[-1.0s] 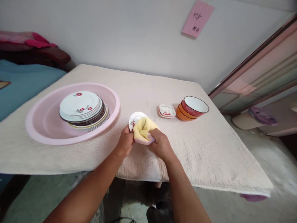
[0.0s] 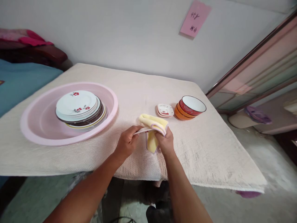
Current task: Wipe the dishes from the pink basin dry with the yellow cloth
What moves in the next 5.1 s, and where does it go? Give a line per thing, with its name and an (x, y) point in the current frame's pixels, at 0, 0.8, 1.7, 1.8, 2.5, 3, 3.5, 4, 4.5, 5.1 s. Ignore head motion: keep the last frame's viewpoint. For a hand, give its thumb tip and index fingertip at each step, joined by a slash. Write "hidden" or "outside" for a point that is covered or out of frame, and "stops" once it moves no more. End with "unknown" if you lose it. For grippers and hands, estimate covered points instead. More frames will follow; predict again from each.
small white plate with red flowers: (144, 131) (142, 126) (145, 137) (145, 137) (145, 142) (142, 134) (147, 143) (144, 139) (137, 133) (141, 131)
yellow cloth with purple trim: (154, 128) (152, 134) (157, 145) (156, 147) (157, 152) (164, 137) (161, 135) (160, 130) (148, 132) (150, 137)
left hand: (141, 134)/(146, 129) (138, 129)/(139, 126) (141, 134)/(145, 131) (142, 135)/(145, 133) (144, 139)/(147, 136) (139, 132)/(140, 122) (143, 140)/(145, 137) (139, 134)/(140, 132) (139, 134)/(145, 130) (134, 130)/(138, 128)
right hand: (155, 131)/(155, 123) (155, 129)/(156, 122) (164, 131)/(157, 128) (161, 134)/(156, 132) (160, 142)/(154, 134) (173, 131)/(170, 125) (170, 130)/(161, 125) (162, 131)/(156, 128) (145, 141)/(149, 125) (148, 133)/(147, 126)

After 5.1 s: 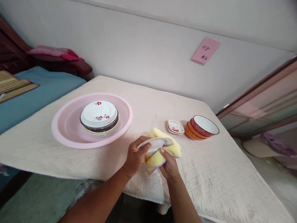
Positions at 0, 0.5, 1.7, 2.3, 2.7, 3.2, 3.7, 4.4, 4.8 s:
small white plate with red flowers: (155, 146) (157, 145) (149, 157) (150, 148) (159, 150) (153, 159) (153, 147) (155, 152) (157, 145)
yellow cloth with purple trim: (162, 152) (164, 156) (161, 156) (158, 166) (165, 169) (166, 161) (160, 168) (164, 169) (161, 167)
left hand: (150, 143)/(153, 143) (149, 146)/(151, 142) (149, 156)/(152, 152) (143, 144)/(142, 141) (151, 146)/(152, 144) (153, 151)/(155, 149) (143, 141)/(146, 141) (152, 141)/(155, 146) (147, 139)/(152, 138)
right hand: (161, 148)/(159, 141) (164, 147)/(168, 142) (157, 156)/(160, 149) (160, 156)/(160, 145) (169, 156)/(169, 146) (162, 157)/(165, 149) (163, 157)/(163, 146) (165, 156)/(166, 146) (163, 154)/(163, 143)

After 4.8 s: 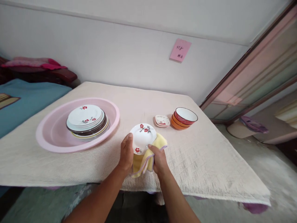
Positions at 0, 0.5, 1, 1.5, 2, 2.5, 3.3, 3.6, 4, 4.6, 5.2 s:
small white plate with red flowers: (142, 138) (140, 143) (140, 143) (134, 134) (139, 137) (133, 133) (141, 141) (133, 133) (140, 138) (139, 133) (139, 139)
yellow cloth with purple trim: (148, 157) (149, 157) (150, 157) (142, 157) (145, 157) (152, 144) (148, 156) (145, 155) (154, 144) (137, 149) (157, 142)
left hand: (131, 133)/(137, 133) (131, 132)/(136, 134) (132, 131)/(139, 135) (121, 128)/(127, 126) (129, 131)/(136, 129) (122, 128)/(127, 125) (131, 130)/(139, 131) (120, 129)/(127, 126) (133, 133)/(139, 133) (128, 133)/(135, 138) (126, 130)/(133, 129)
right hand: (148, 145)/(149, 136) (149, 145)/(150, 137) (151, 144)/(152, 136) (144, 147)/(143, 139) (147, 143)/(149, 135) (158, 140)/(157, 134) (150, 142)/(151, 135) (148, 145)/(145, 141) (160, 137)/(160, 133) (136, 154)/(132, 149) (156, 141)/(157, 138)

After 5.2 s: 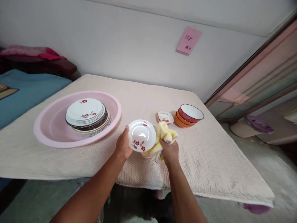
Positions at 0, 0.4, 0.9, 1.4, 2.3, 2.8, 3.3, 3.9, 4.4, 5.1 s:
small white plate with red flowers: (142, 136) (152, 158) (139, 132) (141, 134) (145, 137) (146, 130) (144, 134) (146, 134) (136, 127) (147, 129)
yellow cloth with purple trim: (161, 140) (156, 132) (151, 149) (151, 150) (150, 156) (148, 153) (151, 154) (152, 156) (160, 141) (144, 143)
left hand: (128, 126)/(135, 126) (147, 138)/(153, 143) (130, 129)/(134, 129) (135, 133)/(135, 130) (139, 132)/(140, 130) (138, 133)/(138, 127) (139, 131)/(141, 131) (135, 127)/(140, 126) (131, 126)/(131, 123) (147, 143)/(148, 137)
right hand: (159, 139)/(160, 135) (160, 139)/(157, 133) (158, 141)/(158, 132) (156, 139)/(155, 134) (154, 139)/(155, 132) (153, 139)/(154, 132) (157, 138)/(158, 130) (157, 141)/(157, 131) (166, 136)/(166, 131) (143, 146)/(142, 139)

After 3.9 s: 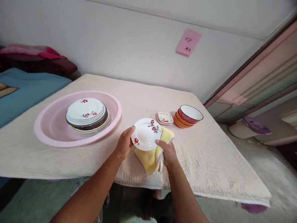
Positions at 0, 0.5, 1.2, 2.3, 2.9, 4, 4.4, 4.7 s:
small white plate with red flowers: (146, 134) (136, 127) (148, 129) (154, 154) (137, 130) (146, 134) (135, 128) (135, 129)
yellow cloth with purple trim: (152, 155) (159, 141) (144, 143) (158, 130) (148, 149) (152, 155) (146, 152) (155, 143)
left hand: (135, 127)/(140, 126) (131, 126)/(131, 123) (147, 143)/(148, 137) (150, 141)/(153, 141) (129, 128)/(129, 125) (135, 127)/(140, 126) (125, 124)/(131, 123) (127, 125)/(133, 125)
right hand: (156, 141)/(157, 131) (166, 136)/(166, 131) (143, 146)/(142, 138) (163, 135)/(157, 133) (153, 140)/(153, 131) (157, 140)/(159, 129) (148, 143)/(147, 136) (161, 136)/(161, 131)

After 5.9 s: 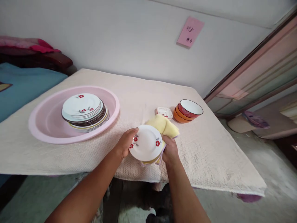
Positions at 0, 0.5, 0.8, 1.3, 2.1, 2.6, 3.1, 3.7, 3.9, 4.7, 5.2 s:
small white plate with red flowers: (146, 142) (140, 133) (135, 126) (147, 127) (145, 128) (151, 126) (132, 117) (147, 123) (143, 122) (150, 147) (140, 126)
yellow cloth with purple trim: (163, 127) (148, 151) (144, 148) (152, 150) (150, 153) (150, 146) (146, 146) (144, 142) (143, 144) (145, 148) (145, 150)
left hand: (139, 128)/(142, 131) (131, 124)/(133, 126) (126, 122)/(128, 121) (136, 125)/(140, 125) (132, 123)/(137, 123) (143, 131)/(143, 128) (133, 125)/(130, 119) (143, 141)/(146, 134) (142, 137)/(143, 130) (142, 132)/(147, 136) (131, 124)/(134, 125)
right hand: (160, 135)/(161, 127) (152, 137)/(150, 130) (149, 135)/(147, 129) (158, 134)/(157, 127) (155, 136)/(155, 127) (155, 131)/(154, 127) (149, 135)/(147, 132) (143, 141)/(141, 136) (143, 145)/(142, 138) unknown

